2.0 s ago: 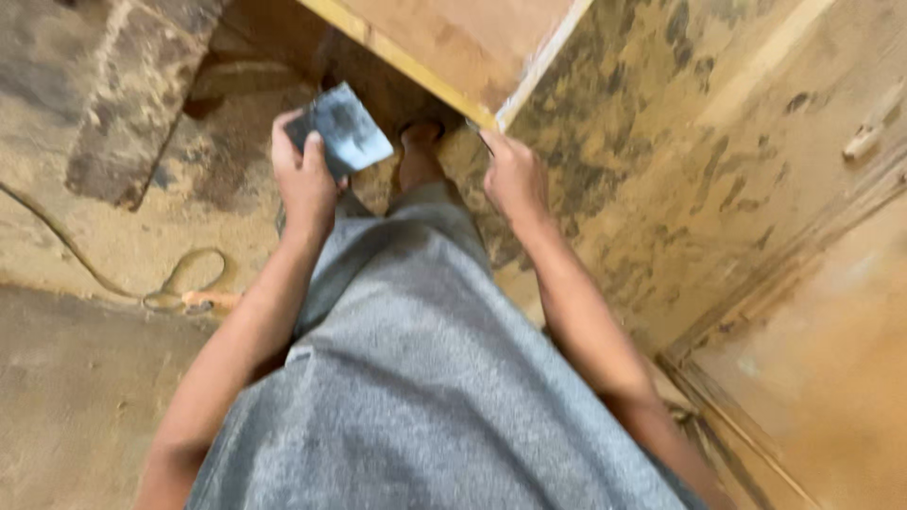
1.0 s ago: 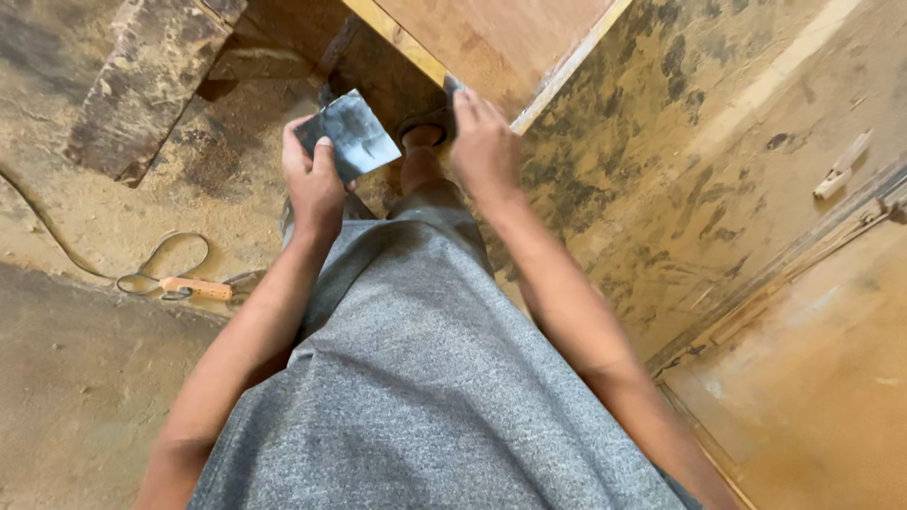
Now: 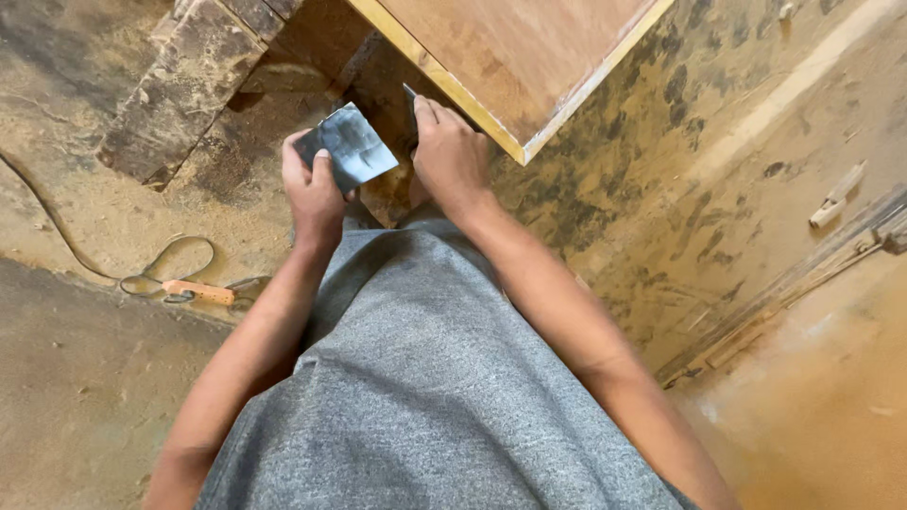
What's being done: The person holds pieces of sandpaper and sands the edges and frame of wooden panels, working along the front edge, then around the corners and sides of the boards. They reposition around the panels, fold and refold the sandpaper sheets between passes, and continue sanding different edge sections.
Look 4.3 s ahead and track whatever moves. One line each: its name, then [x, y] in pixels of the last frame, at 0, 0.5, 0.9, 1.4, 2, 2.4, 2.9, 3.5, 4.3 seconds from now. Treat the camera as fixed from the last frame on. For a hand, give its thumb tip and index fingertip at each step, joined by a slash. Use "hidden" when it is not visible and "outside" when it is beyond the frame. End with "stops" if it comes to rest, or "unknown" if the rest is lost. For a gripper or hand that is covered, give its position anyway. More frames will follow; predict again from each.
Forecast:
wide metal scraper blade: [347, 147] [338, 146] [377, 135] [394, 137] [343, 115] [341, 162] [340, 141] [311, 102] [334, 158]
smaller metal scraper blade: [411, 102] [425, 47] [443, 134] [443, 166] [448, 55] [421, 74] [369, 124] [360, 185] [415, 37]
left hand: [324, 151]/[317, 133] [314, 150]/[308, 134] [353, 139]/[350, 122] [384, 128]/[382, 101] [320, 119]/[309, 94] [318, 165]/[306, 144] [304, 131]/[319, 128] [271, 100]/[283, 108] [300, 156]/[311, 154]
right hand: [441, 111]/[429, 77] [438, 87]/[425, 53] [448, 152]/[449, 125] [457, 168]/[441, 146] [463, 57]/[451, 37] [436, 72]/[419, 54] [390, 133]/[360, 114] [396, 178]/[354, 168] [422, 43]/[402, 13]

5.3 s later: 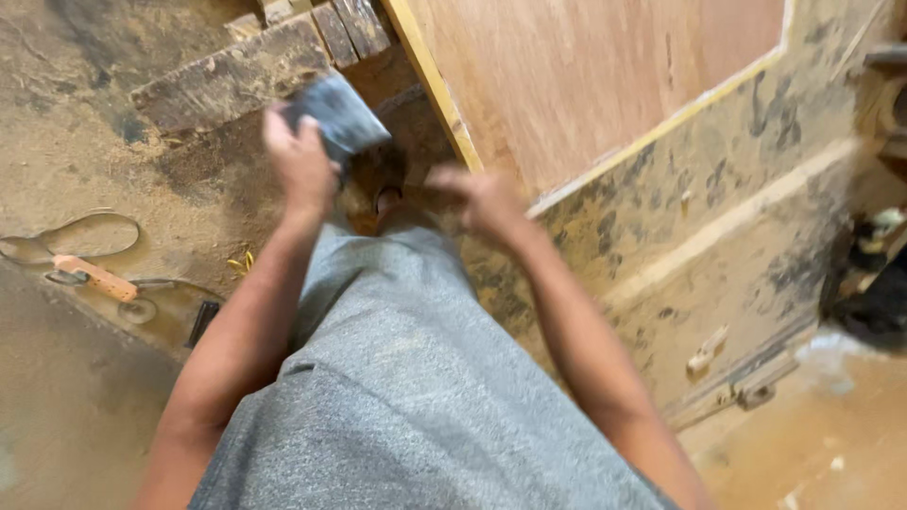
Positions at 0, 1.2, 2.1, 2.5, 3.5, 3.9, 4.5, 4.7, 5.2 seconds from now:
wide metal scraper blade: [336, 118] [270, 193] [329, 245] [339, 239] [350, 246] [368, 245] [485, 216] [494, 198] [413, 209]
smaller metal scraper blade: hidden [458, 55] [503, 148] [519, 188] [523, 228] [534, 224] [565, 236] [521, 272] [510, 218]
left hand: [315, 125]/[309, 109] [249, 207]/[239, 196] [311, 259]/[300, 249] [321, 254]/[312, 245] [332, 259]/[323, 249] [352, 256]/[343, 247] [471, 210]/[473, 193] [471, 199]/[467, 180] [397, 209]/[393, 198]
right hand: [472, 200]/[434, 180] [481, 61]/[451, 49] [508, 171]/[485, 157] [524, 212]/[504, 198] [540, 235]/[515, 229] [546, 234]/[529, 217] [573, 246]/[561, 234] [547, 276]/[524, 272] [521, 231]/[514, 214]

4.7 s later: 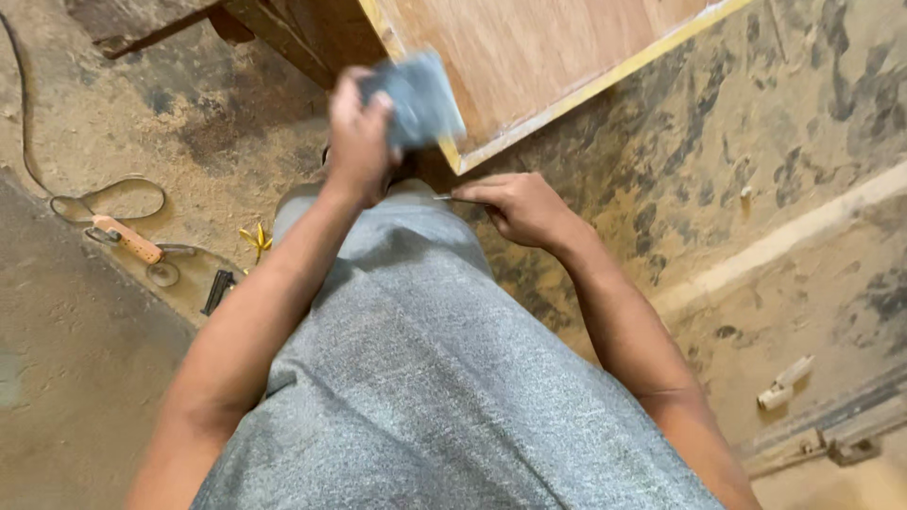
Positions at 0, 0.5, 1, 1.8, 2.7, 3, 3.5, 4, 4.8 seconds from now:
wide metal scraper blade: [412, 102] [341, 127] [324, 119] [379, 106] [366, 150] [410, 154] [476, 134] [569, 247] [735, 222]
smaller metal scraper blade: [456, 198] [467, 155] [470, 166] [423, 195] [498, 167] [490, 175] [485, 207] [667, 263] [677, 278]
left hand: [382, 100]/[379, 79] [322, 125]/[319, 113] [306, 116]/[306, 103] [358, 98]/[360, 89] [343, 150]/[340, 138] [389, 149]/[390, 138] [455, 123]/[461, 110] [550, 222]/[562, 219] [720, 207]/[734, 199]
right hand: [488, 205]/[458, 197] [478, 170]/[473, 151] [480, 186]/[469, 160] [427, 206]/[418, 182] [498, 187]/[484, 176] [497, 191]/[488, 157] [502, 220]/[499, 195] [715, 254]/[676, 248] [731, 244]/[705, 254]

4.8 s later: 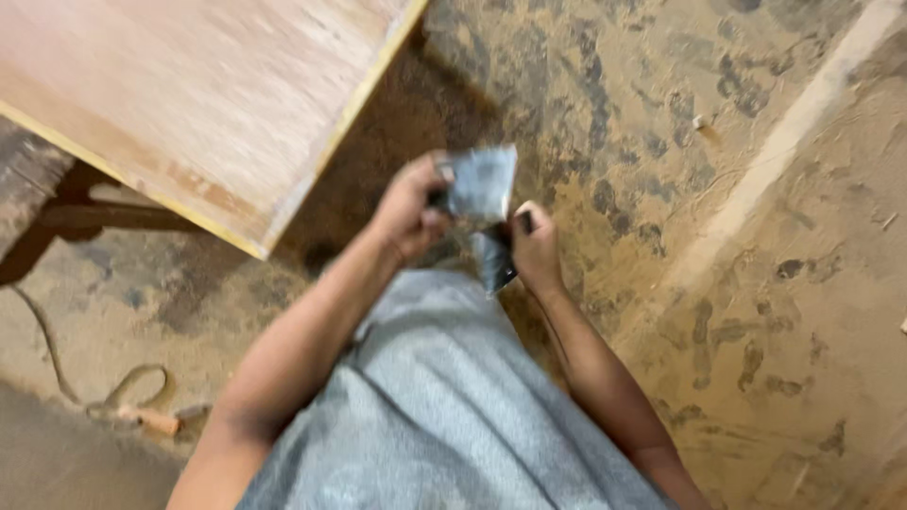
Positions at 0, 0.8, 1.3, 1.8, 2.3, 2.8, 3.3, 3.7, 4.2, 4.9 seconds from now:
wide metal scraper blade: [475, 183] [599, 85] [627, 8] outside outside outside outside outside outside outside
smaller metal scraper blade: [497, 256] [664, 96] outside outside outside outside outside outside outside outside
left hand: [448, 178]/[457, 164] [590, 65]/[603, 50] outside outside outside outside outside outside outside outside
right hand: [522, 200]/[517, 220] [676, 58]/[704, 79] outside outside outside outside outside outside outside outside

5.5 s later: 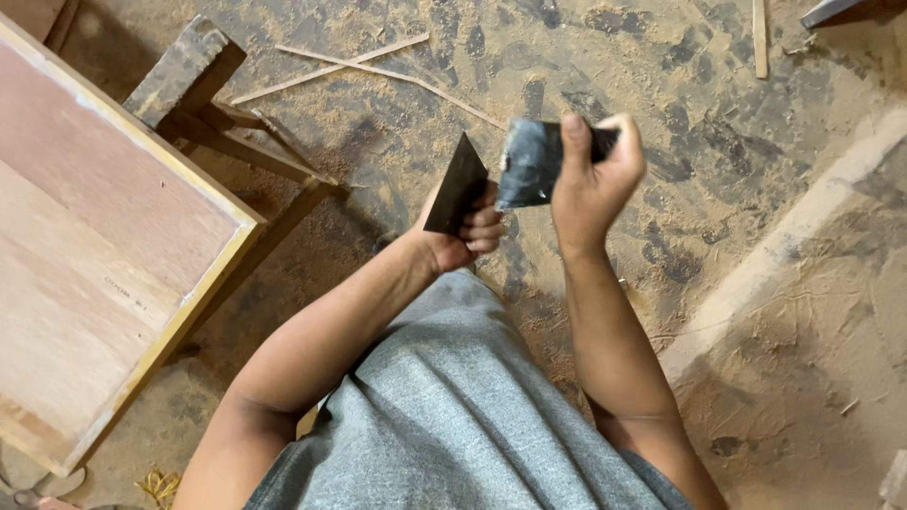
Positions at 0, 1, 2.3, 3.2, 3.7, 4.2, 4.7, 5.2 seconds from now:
wide metal scraper blade: [456, 186] [443, 155] [451, 165] [445, 171] [449, 181] [452, 178] [454, 181] [458, 181]
smaller metal scraper blade: [543, 163] [442, 201] [486, 239] [524, 214] [511, 223] [492, 227] [514, 226] [551, 212]
left hand: [483, 173]/[465, 203] [471, 164]/[480, 180] [422, 154]/[427, 143] [425, 160]/[424, 143] [434, 171]/[433, 153] [432, 167]/[431, 150] [441, 170]/[439, 152] [439, 173]/[435, 154]
right hand: [569, 114]/[574, 140] [460, 154]/[471, 183] [489, 249]/[486, 240] [518, 230]/[515, 231] [505, 238]/[506, 237] [500, 237]/[491, 233] [513, 238]/[511, 239] [537, 231]/[537, 234]

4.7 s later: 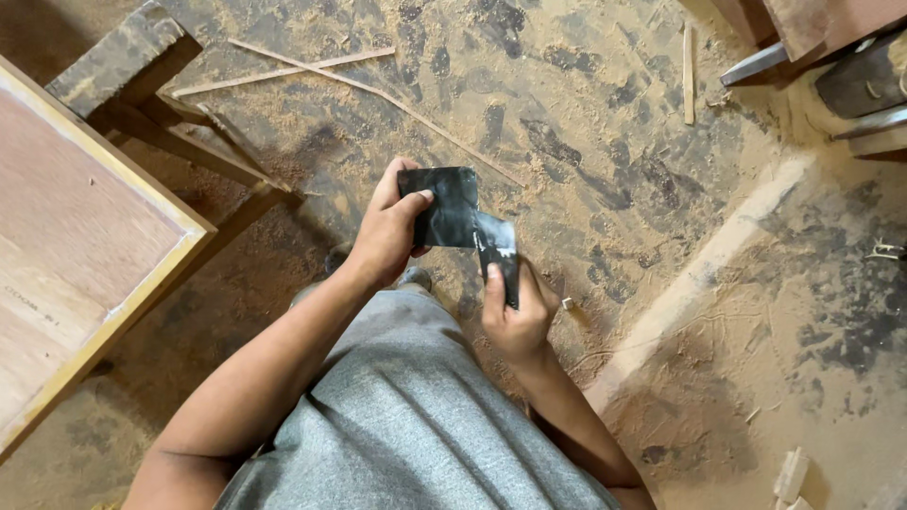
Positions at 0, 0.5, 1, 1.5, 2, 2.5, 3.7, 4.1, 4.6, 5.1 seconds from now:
wide metal scraper blade: [438, 207] [443, 207] [441, 213] [440, 199] [455, 204] [448, 202] [462, 213] [500, 256] [505, 230] [523, 235]
smaller metal scraper blade: [496, 255] [532, 243] [497, 248] [497, 246] [482, 262] [520, 237] [528, 283] [556, 231] [547, 224] [551, 211]
left hand: [426, 195]/[425, 177] [424, 198]/[421, 179] [426, 202]/[424, 186] [421, 193]/[418, 178] [433, 197]/[430, 181] [429, 194]/[430, 173] [443, 190]/[451, 185] [464, 278]/[502, 248] [490, 266]/[521, 225] [501, 277]/[539, 235]
right hand: [495, 266]/[492, 267] [518, 261]/[517, 263] [488, 266]/[484, 264] [495, 261]/[487, 260] [482, 270]/[480, 266] [515, 261]/[530, 245] [528, 271]/[531, 269] [566, 235]/[576, 218] [543, 245]/[543, 238] [555, 233]/[554, 226]

